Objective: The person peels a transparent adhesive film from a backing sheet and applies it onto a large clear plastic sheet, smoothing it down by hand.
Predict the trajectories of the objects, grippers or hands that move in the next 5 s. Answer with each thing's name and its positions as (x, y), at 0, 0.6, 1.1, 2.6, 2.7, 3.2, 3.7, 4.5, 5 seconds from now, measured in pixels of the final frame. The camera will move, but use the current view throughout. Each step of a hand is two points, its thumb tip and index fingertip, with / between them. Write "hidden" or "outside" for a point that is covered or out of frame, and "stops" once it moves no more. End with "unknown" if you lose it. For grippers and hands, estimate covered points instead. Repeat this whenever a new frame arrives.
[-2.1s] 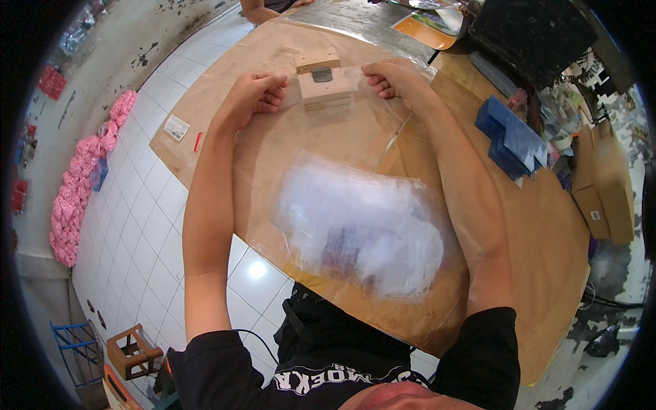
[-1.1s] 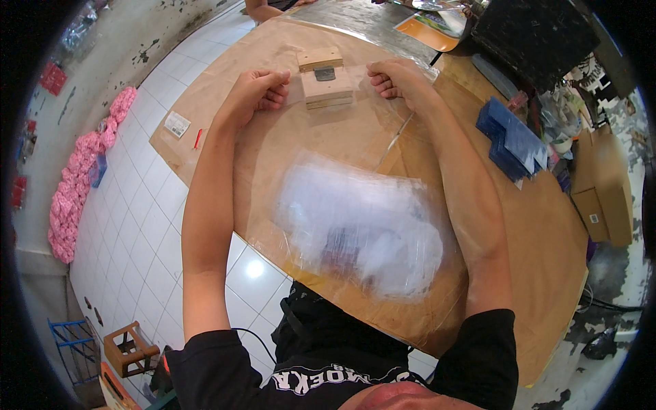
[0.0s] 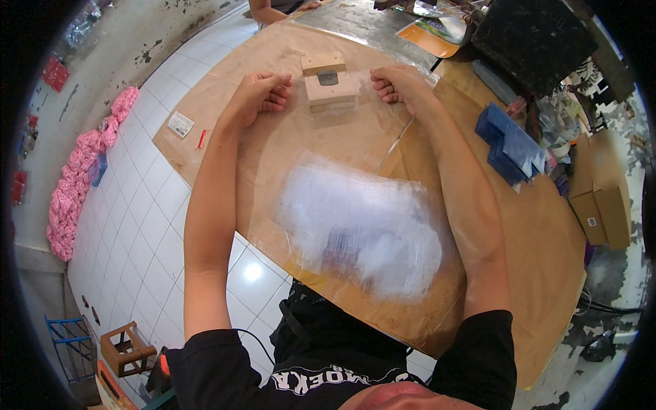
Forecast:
left hand: (288, 74)/(288, 86) (286, 70)/(289, 81) (266, 55)/(266, 56) (400, 224)/(408, 193) (401, 225)/(409, 193) (401, 224)/(408, 194) (401, 227)/(411, 196) (408, 240)/(435, 202) (424, 221)/(434, 205)
right hand: (371, 71)/(375, 80) (380, 63)/(384, 72) (411, 210)/(415, 178) (427, 234)/(437, 199) (433, 233)/(443, 199) (435, 238)/(439, 213) (468, 217)/(459, 207) (476, 180)/(462, 201) (443, 232)/(442, 225)

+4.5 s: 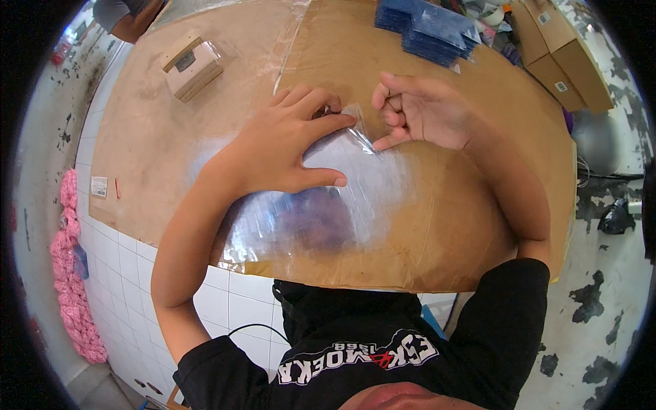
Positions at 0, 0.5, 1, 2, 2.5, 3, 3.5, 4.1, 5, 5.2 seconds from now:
clear plastic sheet: (333, 169) (336, 163) (371, 97) (362, 92) (417, 31) (312, 110) (336, 91) (338, 94) (344, 90) (345, 91)
left hand: (338, 180)/(350, 123) (341, 151)/(347, 127) (289, 81)/(333, 77) (281, 60)/(291, 61) (264, 51)/(272, 60) (250, 47)/(257, 52) (278, 61)/(284, 57) (256, 55)/(263, 50) (262, 64)/(273, 60) (262, 67)/(275, 58)
right hand: (389, 74)/(382, 106) (374, 153)/(369, 146) (422, 56)/(413, 54) (427, 48)/(417, 51) (509, 15)/(494, 9) (367, 146)/(363, 150) (379, 100)/(369, 73) (391, 77)/(384, 83) (416, 45)/(363, 75) (410, 51)/(359, 79)

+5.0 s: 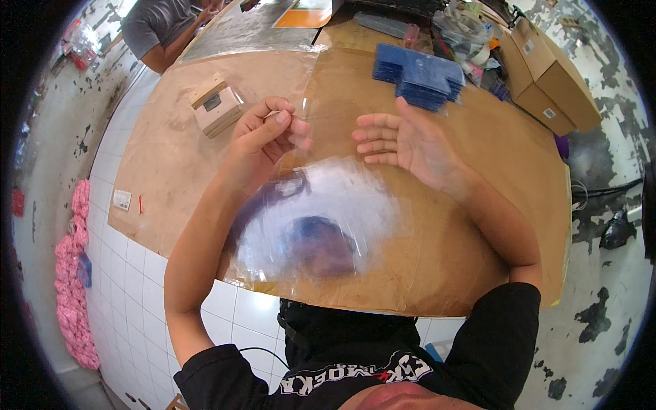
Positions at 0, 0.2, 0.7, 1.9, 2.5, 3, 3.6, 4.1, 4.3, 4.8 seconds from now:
clear plastic sheet: (343, 138) (343, 140) (337, 144) (347, 130) (349, 125) (346, 117) (346, 126) (340, 116) (341, 115) (344, 122)
left hand: (279, 115)/(288, 112) (280, 119)/(290, 112) (272, 119)/(284, 111) (314, 130)/(315, 129) (311, 130)/(311, 134) (302, 123)/(304, 126) (310, 129)/(310, 130) (289, 111)/(294, 110) (281, 110)/(289, 105) (295, 116)/(297, 118)
right hand: (403, 97)/(361, 125) (398, 103)/(358, 128) (386, 116)/(351, 135) (384, 125)/(379, 132) (392, 119)/(382, 127) (406, 106)/(390, 115) (391, 118)/(379, 123) (397, 115)/(384, 116) (399, 113)/(386, 114) (400, 112)/(386, 120)

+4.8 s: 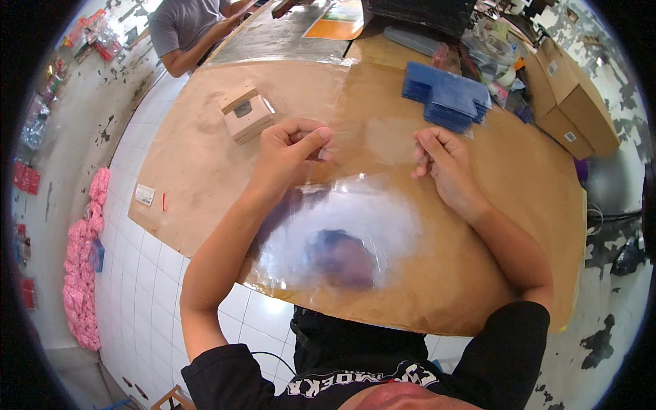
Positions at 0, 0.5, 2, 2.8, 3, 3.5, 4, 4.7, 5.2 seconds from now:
clear plastic sheet: (373, 140) (371, 145) (371, 178) (360, 150) (362, 151) (363, 139) (385, 173) (439, 252) (436, 246)
left hand: (325, 132)/(327, 133) (331, 135)/(333, 136) (350, 161)/(351, 158) (317, 130)/(322, 129) (326, 135)/(328, 131) (298, 111)/(307, 111) (322, 126)/(325, 127) (333, 134)/(336, 136) (331, 130)/(339, 135)
right hand: (427, 133)/(414, 140) (404, 149)/(397, 148) (395, 176)/(390, 175) (429, 124)/(408, 125) (417, 144)/(397, 144) (423, 135)/(412, 137) (422, 176)/(418, 185) (430, 204)/(424, 213) (434, 179)/(426, 189)

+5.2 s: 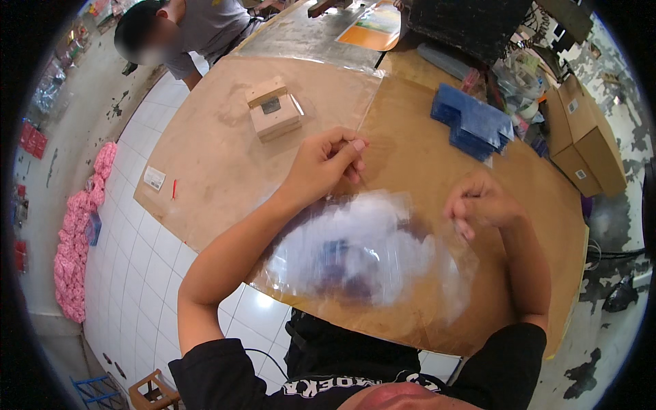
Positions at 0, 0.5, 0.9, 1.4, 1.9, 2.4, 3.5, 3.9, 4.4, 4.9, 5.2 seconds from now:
clear plastic sheet: (449, 269) (402, 167) (399, 174) (395, 162) (396, 160) (392, 159) (401, 167) (404, 161) stops
left hand: (360, 143)/(366, 148) (361, 150)/(368, 148) (366, 164)/(366, 160) (341, 133)/(343, 131) unknown
right hand: (456, 205)/(445, 213) (446, 157)/(434, 159) (441, 161)/(430, 161) (452, 152)/(442, 154) (458, 149)/(446, 162) (440, 164)/(433, 158) (444, 163)/(431, 162) (450, 157)/(436, 159) (453, 155)/(438, 156) (455, 155)/(439, 156) (459, 151)/(443, 153)

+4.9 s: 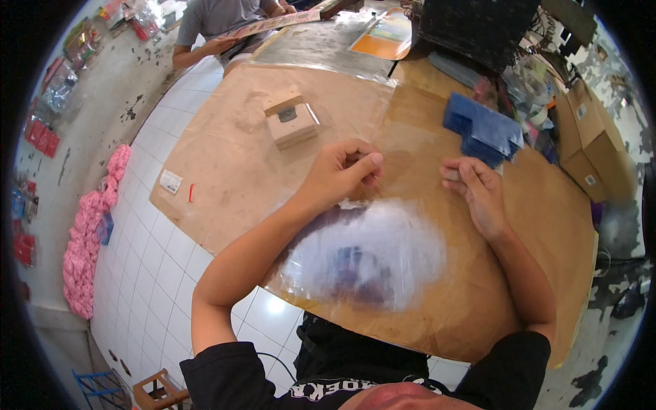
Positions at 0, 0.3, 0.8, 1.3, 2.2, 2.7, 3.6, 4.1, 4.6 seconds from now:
clear plastic sheet: (416, 167) (415, 164) (417, 154) (416, 154) (416, 153) (415, 153) (417, 153) (416, 154) hidden

